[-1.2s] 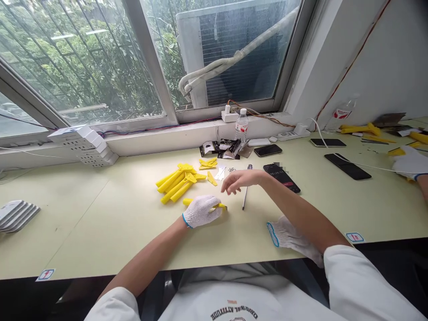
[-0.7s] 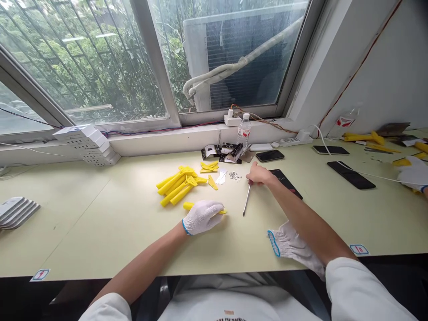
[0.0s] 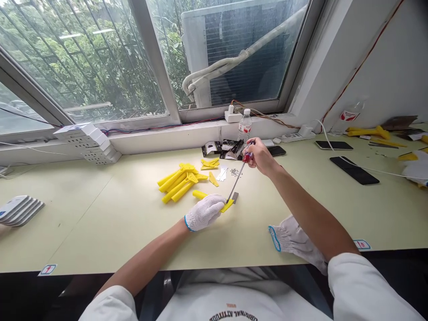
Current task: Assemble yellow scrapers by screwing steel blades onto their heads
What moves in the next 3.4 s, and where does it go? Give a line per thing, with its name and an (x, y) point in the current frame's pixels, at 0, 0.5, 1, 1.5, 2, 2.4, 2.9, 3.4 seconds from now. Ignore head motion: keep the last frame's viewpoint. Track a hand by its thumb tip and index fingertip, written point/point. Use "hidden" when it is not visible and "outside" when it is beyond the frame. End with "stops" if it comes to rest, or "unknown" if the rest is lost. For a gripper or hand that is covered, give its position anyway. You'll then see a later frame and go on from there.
yellow scraper handle: (213, 201) (212, 199) (210, 200) (206, 198) (201, 191) (200, 191) (203, 187) (205, 188)
screwdriver: (239, 176) (262, 194) (244, 195) stops
steel scraper blade: (235, 197) (235, 197) (235, 197) (229, 194) (221, 189) (218, 188) (217, 186) (214, 188)
left hand: (219, 212)/(227, 207) (219, 210)/(224, 205) (220, 209)/(224, 204) (216, 203)/(220, 199) (206, 192)/(207, 188) (204, 190)/(206, 187) (205, 187)/(204, 185) (207, 189)/(207, 187)
right hand: (243, 150)/(248, 144) (241, 175)/(244, 173) (242, 187)/(237, 181) (234, 195)/(231, 193) (227, 188)/(226, 191) (224, 190)/(225, 191) (221, 193)/(221, 191) (219, 196)/(221, 194)

